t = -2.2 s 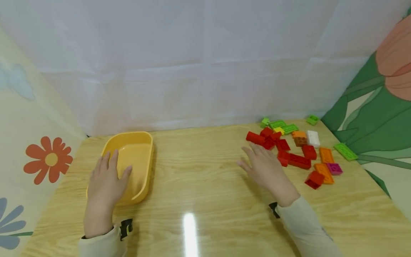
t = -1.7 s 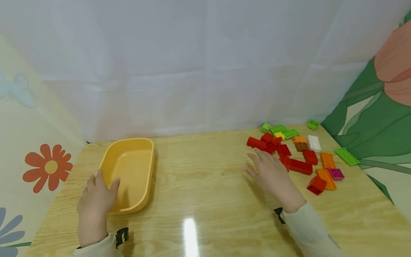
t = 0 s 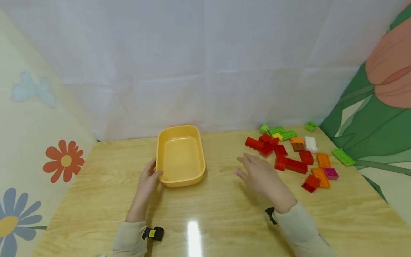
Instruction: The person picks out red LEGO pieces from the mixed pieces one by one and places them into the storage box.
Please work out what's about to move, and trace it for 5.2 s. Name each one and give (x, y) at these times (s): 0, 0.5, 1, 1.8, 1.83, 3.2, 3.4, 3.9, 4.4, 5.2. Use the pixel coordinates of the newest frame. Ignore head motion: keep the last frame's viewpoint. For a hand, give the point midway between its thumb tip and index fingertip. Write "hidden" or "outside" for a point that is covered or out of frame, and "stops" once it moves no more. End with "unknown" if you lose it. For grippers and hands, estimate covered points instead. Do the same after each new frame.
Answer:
yellow plastic storage box: (180, 156) (191, 153) (197, 156) (200, 159) (201, 159) (202, 160) stops
left hand: (168, 163) (179, 164) (184, 167) (186, 171) stops
right hand: (245, 166) (244, 166) (243, 167) (251, 158) (253, 158) (299, 158) (301, 159) (300, 163) (300, 166) (304, 160)

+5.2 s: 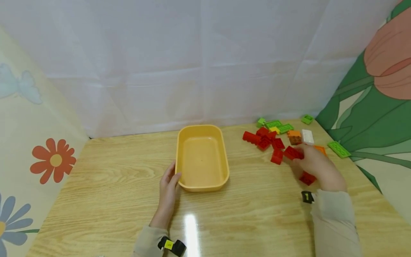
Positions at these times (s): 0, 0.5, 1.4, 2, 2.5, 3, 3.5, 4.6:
long red LEGO brick: (295, 154) (288, 145) (251, 148) (223, 161) (216, 170) (215, 173) stops
right hand: (302, 154) (293, 144) (258, 149) (231, 161) (222, 170) (223, 174) (222, 174) (228, 166)

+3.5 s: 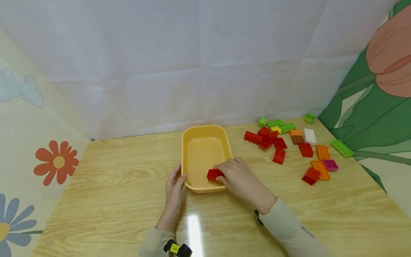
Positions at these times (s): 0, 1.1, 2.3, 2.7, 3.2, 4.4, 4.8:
square red LEGO brick: (311, 176) (311, 176) hidden hidden (311, 176) (309, 175) (301, 171)
right hand: (224, 175) (229, 166) (282, 170) (297, 172) (313, 174) (310, 173) (304, 170)

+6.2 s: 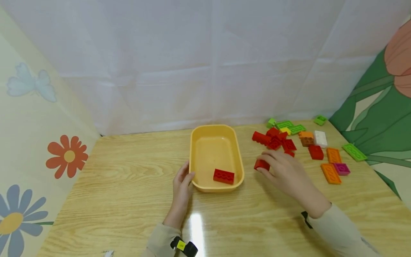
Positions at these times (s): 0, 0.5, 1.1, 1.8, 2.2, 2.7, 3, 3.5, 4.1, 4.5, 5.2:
square red LEGO brick: (262, 165) (255, 159) (239, 160) (231, 169) (231, 169) (231, 168) (230, 161) stops
right hand: (267, 166) (259, 160) (243, 161) (234, 169) (234, 170) (234, 170) (236, 166) (253, 154) (274, 147) (285, 147) (293, 150)

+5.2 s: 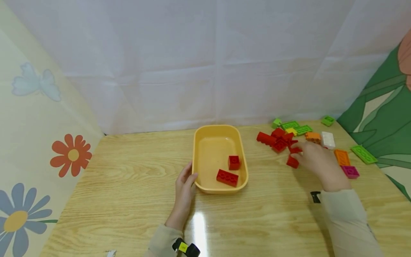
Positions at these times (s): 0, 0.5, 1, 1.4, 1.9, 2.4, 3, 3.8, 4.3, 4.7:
square red LEGO brick: (293, 161) (293, 160) (294, 159) (293, 160) (292, 159) (292, 159) (289, 158) (277, 154) (267, 154) (259, 154)
right hand: (299, 152) (299, 155) (297, 157) (297, 158) (297, 160) (298, 161) (296, 158) (282, 154) (273, 153) (264, 154)

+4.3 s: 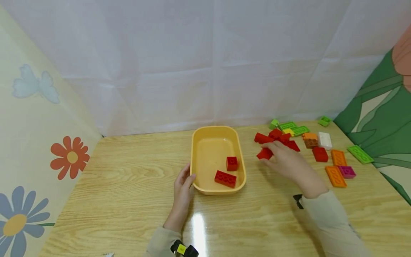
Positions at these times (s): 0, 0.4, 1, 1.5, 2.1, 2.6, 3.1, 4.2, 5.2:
square red LEGO brick: (265, 154) (256, 155) (241, 162) (236, 167) (233, 172) stops
right hand: (271, 154) (261, 154) (247, 162) (241, 168) (239, 173) (238, 174) (238, 177) (235, 169) (254, 143)

